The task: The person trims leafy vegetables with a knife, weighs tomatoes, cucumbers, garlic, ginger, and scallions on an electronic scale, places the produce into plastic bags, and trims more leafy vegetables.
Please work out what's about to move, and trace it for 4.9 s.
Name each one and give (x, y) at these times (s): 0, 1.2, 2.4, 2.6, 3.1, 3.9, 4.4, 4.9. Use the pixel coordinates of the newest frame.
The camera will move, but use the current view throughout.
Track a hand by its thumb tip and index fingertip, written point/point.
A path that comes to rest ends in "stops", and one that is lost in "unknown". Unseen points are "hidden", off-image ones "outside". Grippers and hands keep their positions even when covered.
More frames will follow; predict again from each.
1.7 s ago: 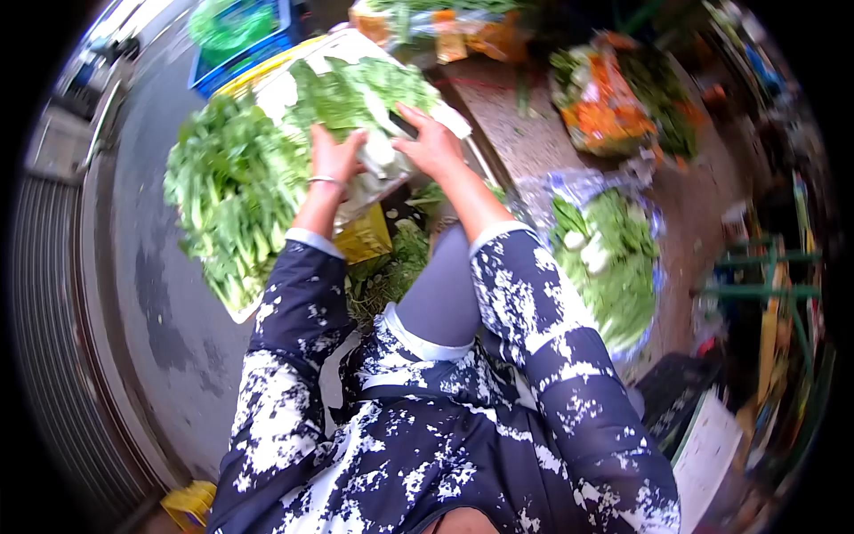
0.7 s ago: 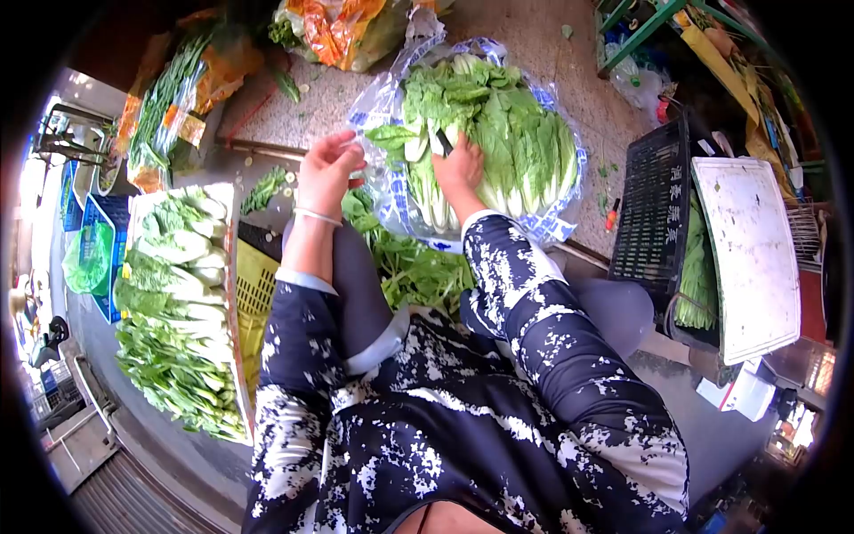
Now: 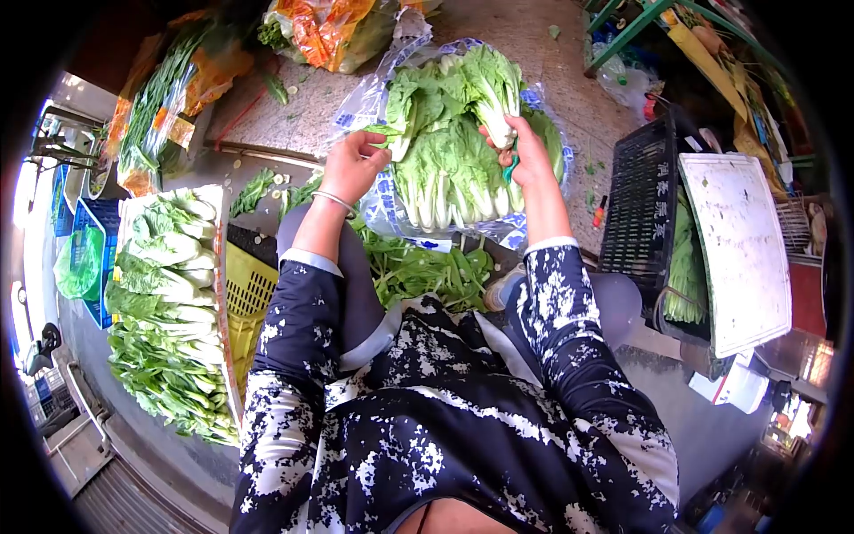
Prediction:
small green-handled knife: (510, 163) (474, 165) (498, 174) (490, 184) (468, 209) (491, 218) hidden hidden
bunch of large-leaf bok choy: (492, 96) (394, 155) (426, 129) (431, 134) (412, 149) (423, 135) (319, 147) (107, 356)
left hand: (386, 153)/(380, 141) (393, 125)/(407, 110) (413, 101)/(445, 88) (421, 111)/(446, 97) (421, 127)/(448, 126) (437, 163)/(449, 157) (344, 200)/(337, 175) (135, 348)/(139, 338)
right hand: (507, 118)/(494, 119) (477, 183)/(479, 141) (487, 190)/(507, 140) (524, 193)/(535, 154) (441, 232)/(444, 160) (493, 178)/(468, 177) (390, 183)/(387, 181) (135, 318)/(133, 288)

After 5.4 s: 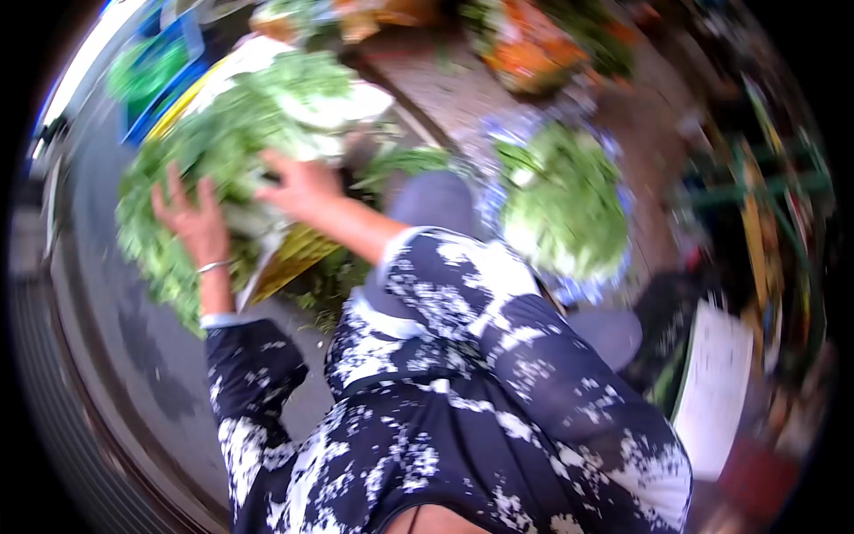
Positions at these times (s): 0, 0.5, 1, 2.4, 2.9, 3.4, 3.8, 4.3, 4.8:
small green-handled knife: hidden (561, 188) (557, 179) hidden hidden hidden hidden hidden (618, 265)
bunch of large-leaf bok choy: (233, 167) (217, 156) (217, 156) (217, 156) (217, 156) (217, 156) (217, 156) (217, 156) hidden
small head of bok choy: (520, 166) (520, 166) (520, 166) (556, 197) (560, 194) (305, 102) (320, 99) hidden hidden
left hand: (207, 179)/(172, 163) (247, 151)/(214, 132) (279, 116)/(228, 78) (585, 233)/(604, 217) (579, 231)/(597, 210) (308, 151)/(320, 124) (305, 158)/(346, 85) (508, 230)/(509, 213) (549, 172)/(545, 170)
right hand: (259, 197)/(268, 158) (548, 189)/(549, 190) (544, 177)/(549, 189) (624, 249)/(622, 225) (621, 234)/(625, 211) (612, 248)/(616, 229) (646, 289)/(649, 270) (641, 297)/(629, 287) (620, 263)/(614, 263)

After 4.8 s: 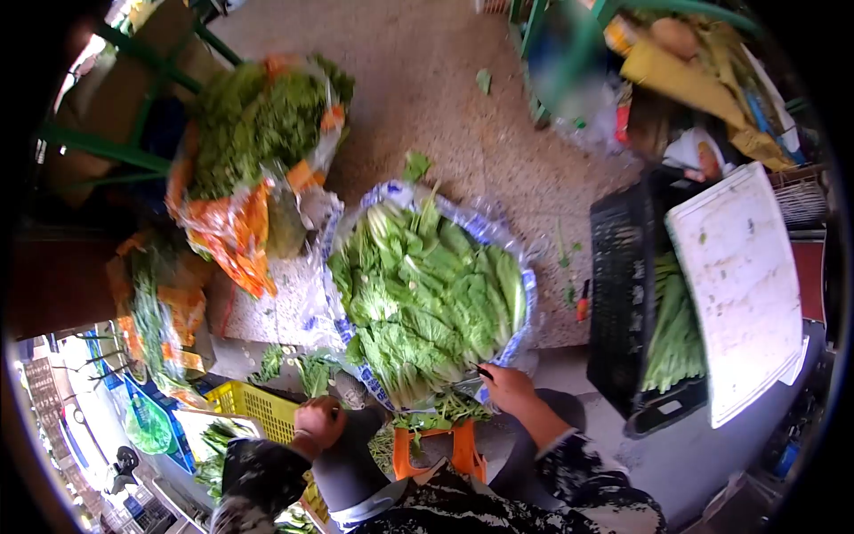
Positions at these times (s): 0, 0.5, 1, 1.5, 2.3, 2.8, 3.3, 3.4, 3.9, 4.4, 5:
left hand: (339, 410)/(337, 407) (415, 502)/(393, 463) unknown
right hand: (482, 377)/(483, 369) (687, 377)/(672, 378) (543, 8)/(525, 27) unknown

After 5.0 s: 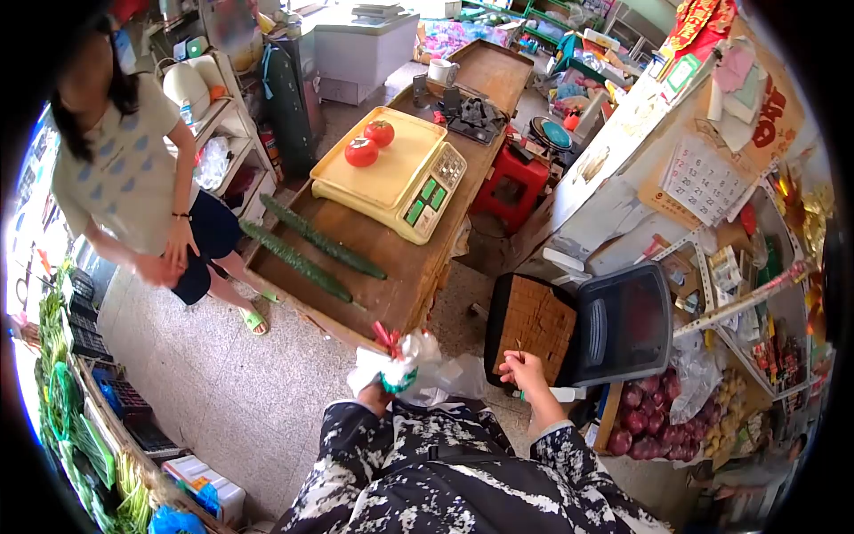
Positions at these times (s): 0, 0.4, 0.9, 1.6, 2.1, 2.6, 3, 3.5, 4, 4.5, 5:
small green-handled knife: (519, 363) (480, 217) (462, 202) (402, 246) (381, 229) stops
red tomato: (362, 152) (362, 152) (362, 152) (362, 152) (362, 152) (362, 152) (362, 152) (362, 152) (354, 143) (408, 252) (378, 314)
red tomato: (379, 133) (379, 133) (379, 133) (379, 133) (379, 133) (379, 133) (379, 133) (379, 133) (369, 122) (378, 225) (369, 283)
clear plastic bag: hidden hidden hidden (380, 389) (343, 432) (334, 258) (381, 256) (393, 249) (406, 270) (383, 271) (379, 276)
left hand: (381, 376)/(385, 375) (365, 401)/(366, 406) (384, 395)/(386, 389) (379, 408)/(379, 407) (296, 497)/(304, 506) (251, 216)/(242, 223) (312, 261)/(294, 277) (380, 273)/(377, 278) (384, 294)/(374, 296) (377, 299)/(374, 293) (376, 312)/(355, 304)
right hand: (509, 355)/(504, 354) (468, 208)/(466, 212) (444, 172)/(454, 181) (406, 255)/(399, 244) (387, 274)/(370, 262) (343, 245)/(313, 226) (374, 203)/(371, 210) (408, 209)/(393, 200) (364, 148)/(359, 128) (392, 167)/(367, 218) (380, 277)/(360, 272)

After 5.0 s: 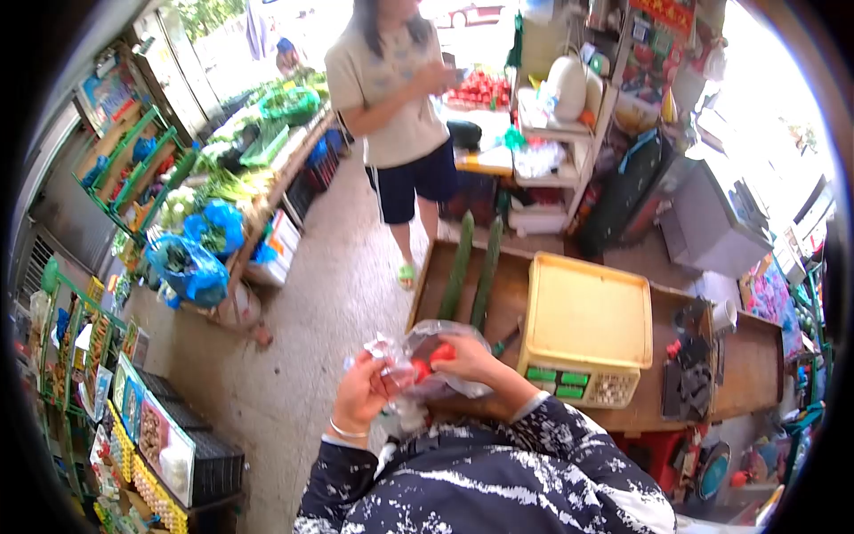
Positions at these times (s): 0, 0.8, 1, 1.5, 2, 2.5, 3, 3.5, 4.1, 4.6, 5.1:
red tomato: (415, 371) (431, 375) (435, 375) (465, 367) (635, 338) (603, 312) (580, 312) (563, 305) (521, 319) (485, 332) (486, 323)
red tomato: (442, 356) (458, 367) (463, 372) (492, 377) (631, 359) (632, 322) (618, 310) (596, 305) (543, 351) (519, 356) (514, 329)
long green cucumber: (458, 268) (480, 257) (513, 235) (705, 338) (688, 435) (685, 441) (686, 426) (656, 333) (594, 302) (594, 317) (594, 317)
long green cucumber: (487, 274) (495, 257) (530, 242) (707, 345) (684, 443) (680, 450) (680, 435) (666, 333) (618, 308) stops
clear plastic bag: (427, 360) (433, 361) (447, 357) (465, 350) (600, 309) (610, 287) (576, 291) (561, 277) (461, 306) (446, 307) (472, 295)
left hand: (380, 363)/(383, 345) (366, 361)/(367, 343) (356, 351)/(357, 332) (363, 301)/(377, 297) (595, 136)/(622, 145) (565, 202)/(574, 203) (538, 236)/(514, 221) (525, 215)/(521, 218) (427, 149)/(444, 150) (379, 194)/(394, 197) (412, 247)/(417, 238)
right hand: (436, 363)/(439, 345) (462, 271)/(507, 246) (502, 230)/(562, 223) (709, 317)/(745, 311) (695, 423)/(723, 432) (692, 429)/(719, 436) (695, 409)/(724, 414) (655, 341)/(684, 300) (626, 349)/(632, 343) (604, 392)/(615, 401) (604, 393)/(616, 406)

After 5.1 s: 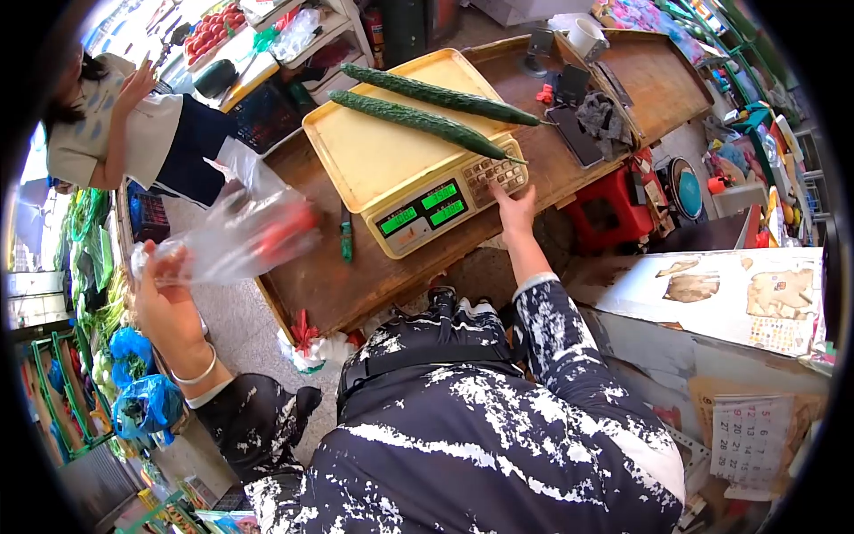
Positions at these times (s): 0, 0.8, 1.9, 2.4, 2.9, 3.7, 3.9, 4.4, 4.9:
red tomato: (274, 240) (275, 256) (252, 287) (252, 287) hidden hidden hidden (220, 340) (234, 328)
red tomato: (302, 219) (297, 227) (277, 249) (277, 249) (277, 249) (277, 249) (277, 249) (232, 301) (253, 299)
long green cucumber: (419, 123) (419, 123) (383, 151) (383, 291) (295, 277) (284, 297) (273, 306) (212, 350) (222, 317)
long green cucumber: (442, 96) (442, 96) (395, 135) (405, 267) (293, 262) (282, 289) (269, 294) (200, 326) (213, 314)
clear plastic bag: (240, 230) (287, 294) (288, 311) (260, 322) (252, 270) (276, 286) (266, 290) (215, 309) (223, 308)
left hand: (148, 262)/(153, 244) (240, 371)/(243, 357) (248, 359)/(249, 340) (262, 364)/(230, 339) (265, 342)/(244, 313) (299, 344)/(274, 321) (280, 363)/(263, 338) (173, 399)/(181, 363) (166, 362)/(178, 343)
right hand: (497, 185)/(523, 188) (318, 287)/(317, 255) (415, 189)/(402, 171) (336, 265)/(348, 295) (253, 245)/(260, 254) (238, 245)/(231, 221) (224, 232)/(231, 232) (203, 192)/(210, 200) (200, 222)/(207, 228)

